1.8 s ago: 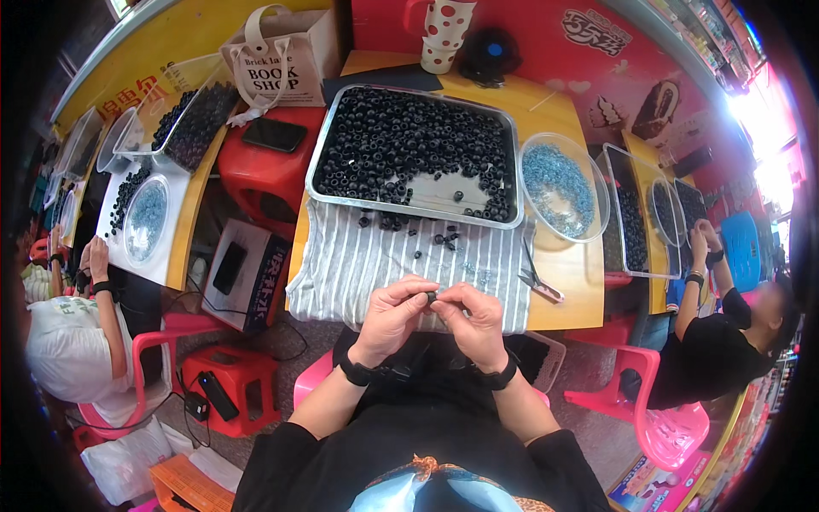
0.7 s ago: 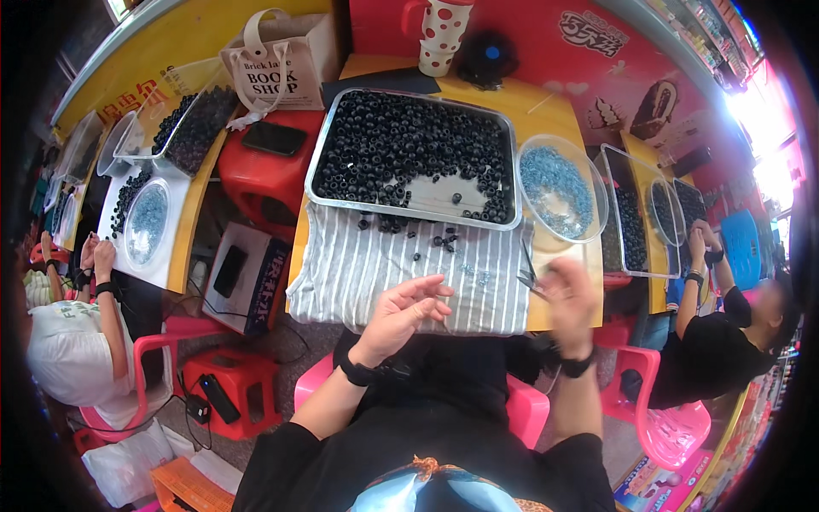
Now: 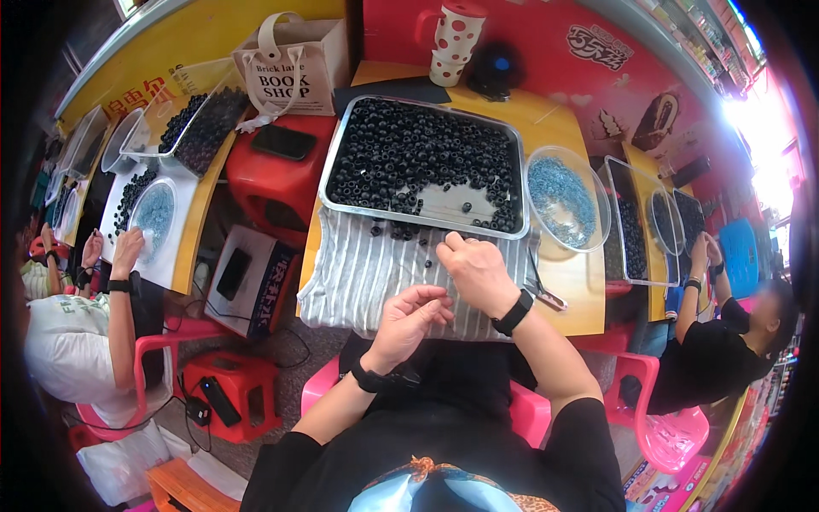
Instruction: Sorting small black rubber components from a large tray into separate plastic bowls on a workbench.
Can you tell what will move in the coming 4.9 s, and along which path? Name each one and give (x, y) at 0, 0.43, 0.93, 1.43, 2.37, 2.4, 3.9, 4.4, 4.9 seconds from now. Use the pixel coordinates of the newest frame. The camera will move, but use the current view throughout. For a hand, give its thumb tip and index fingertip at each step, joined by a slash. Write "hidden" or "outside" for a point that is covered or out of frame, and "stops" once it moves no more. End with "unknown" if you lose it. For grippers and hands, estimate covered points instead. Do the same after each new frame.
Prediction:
small black rubber ring: (444, 283) (443, 305) (437, 303) (436, 304) (440, 310) (441, 311) (438, 305) (439, 306) (429, 302)
right hand: (454, 267)/(451, 260) (449, 311)/(446, 298) (450, 282)/(452, 279) (450, 321)/(452, 314) (444, 318)/(447, 313) (444, 317)/(447, 313) (446, 313)/(451, 310) (441, 315)/(448, 311) (437, 273)/(437, 269)

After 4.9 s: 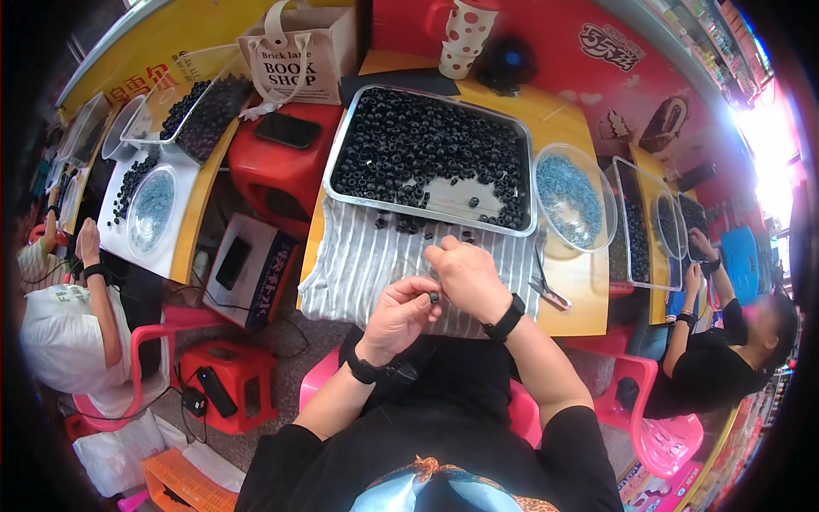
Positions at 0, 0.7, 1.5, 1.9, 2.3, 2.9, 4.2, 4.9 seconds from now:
small black rubber ring: (434, 298) (439, 299) (440, 299) (440, 310) (441, 314) (441, 310) hidden hidden
left hand: (423, 298)/(433, 286) (431, 302)/(437, 291) (434, 303)/(441, 292) (435, 310)/(442, 284) (432, 314)/(441, 287) (433, 308)/(440, 282) (439, 309)/(448, 303) (372, 273)/(373, 255)
right hand: (442, 268)/(441, 264) (442, 309)/(448, 305) (443, 306)/(449, 305) (440, 321)/(441, 300) (439, 321)/(438, 308) (443, 321)/(438, 301) (465, 283)/(452, 261) (406, 262)/(395, 229)

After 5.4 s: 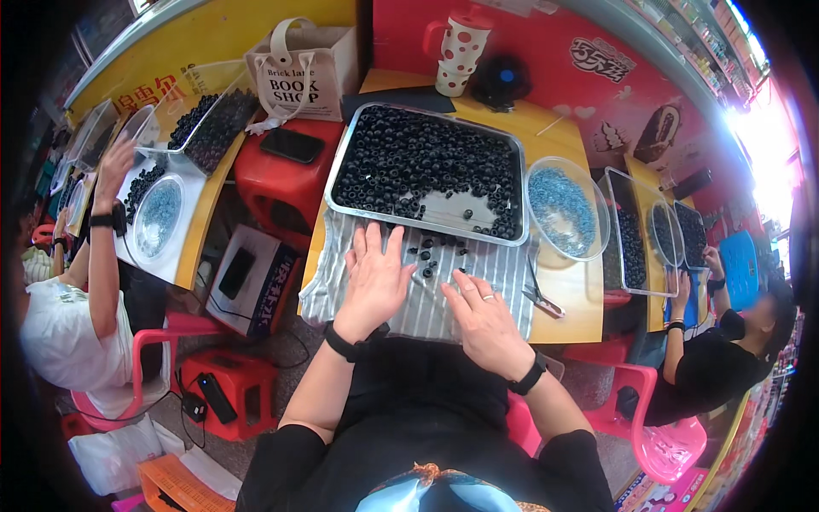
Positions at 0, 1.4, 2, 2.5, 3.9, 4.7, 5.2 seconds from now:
left hand: (407, 267)/(397, 229) (434, 282)/(448, 258) (440, 307)/(450, 297) (474, 311)/(479, 301) (463, 301)/(461, 316) (467, 314)/(467, 315) (466, 316)/(464, 321)
right hand: (467, 316)/(450, 286) (487, 328)/(488, 305) (494, 303)/(492, 297) (482, 312)/(484, 308) (493, 317)/(494, 311) (478, 317)/(477, 312) (479, 322)/(480, 320)

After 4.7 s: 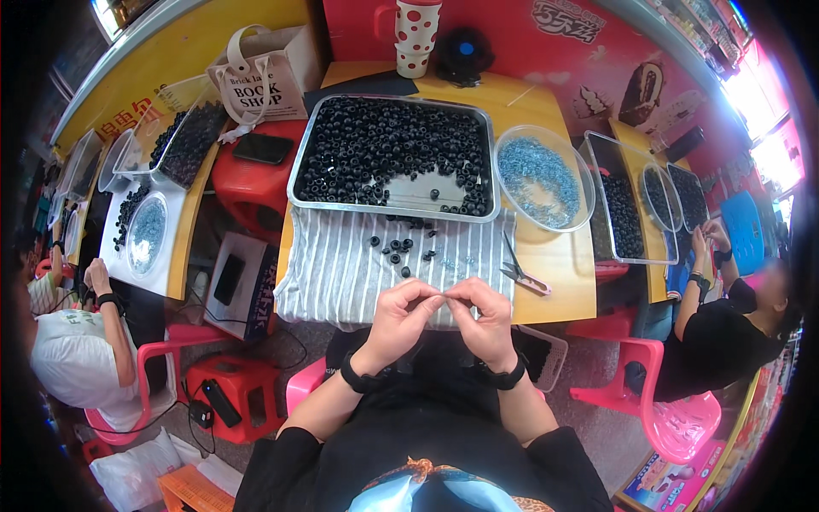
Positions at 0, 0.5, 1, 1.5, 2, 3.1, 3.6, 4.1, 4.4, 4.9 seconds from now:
small black rubber ring: (406, 271) (406, 271) (406, 271) (404, 271) (402, 271) (433, 313) (422, 303) (412, 293) (417, 298) (419, 311)
left hand: (440, 299)/(441, 299) (440, 301)/(439, 306) (441, 288)/(445, 299) (413, 282)/(417, 271) (402, 279)/(403, 267) (426, 316)/(434, 306) (414, 300)/(418, 291) (401, 290)/(414, 286) (406, 294)/(421, 289) (415, 306)/(427, 300)
right hand: (452, 301)/(450, 295) (454, 307)/(453, 304) (456, 300)/(456, 298) (467, 299)/(464, 293) (460, 303)/(459, 298) (440, 309)/(438, 305) (457, 296)/(454, 295) (481, 286)/(480, 283) (455, 291)/(458, 288) (424, 317)/(426, 313)

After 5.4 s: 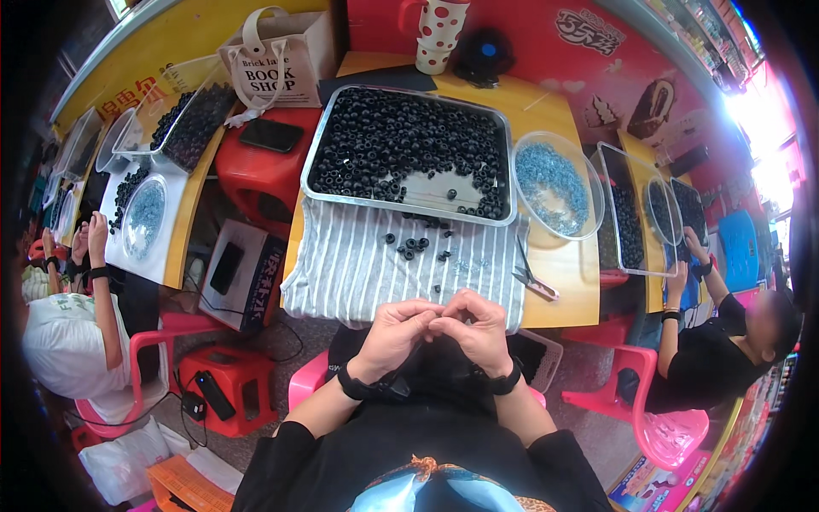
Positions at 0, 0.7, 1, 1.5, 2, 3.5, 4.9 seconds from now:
small black rubber ring: (427, 306) (419, 298) (427, 303) (432, 309) (436, 330) hidden hidden
small black rubber ring: (422, 242) (422, 242) (422, 242) (422, 242) (422, 242) (425, 263) (421, 292)
left hand: (430, 315)/(444, 309) (407, 295)/(419, 288) (416, 298)/(427, 292) (425, 303)/(433, 296) (430, 321)/(435, 285) (411, 288)/(421, 277) (416, 300)/(422, 280)
right hand: (436, 321)/(445, 321) (443, 297)/(440, 293) (444, 308)/(447, 302) (438, 315)/(440, 312) (437, 337)/(433, 322) (433, 273)/(427, 260) (447, 294)/(451, 293)

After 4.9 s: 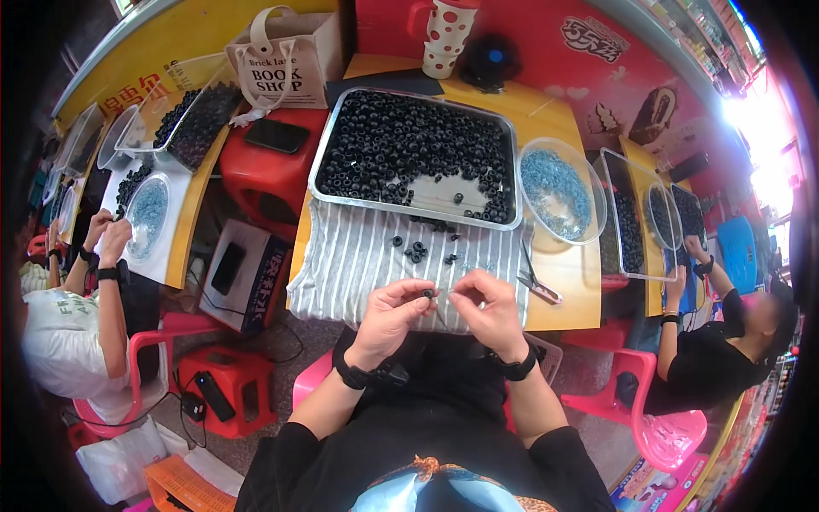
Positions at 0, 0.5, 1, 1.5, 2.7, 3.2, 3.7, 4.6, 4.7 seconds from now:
right hand: (454, 297)/(457, 296) (441, 307)/(443, 301) (442, 310)/(445, 306) (440, 313)/(445, 311) (441, 275)/(440, 268) (440, 302)/(437, 292) (440, 307)/(443, 304) (432, 320)/(432, 308) (442, 314)/(442, 305)

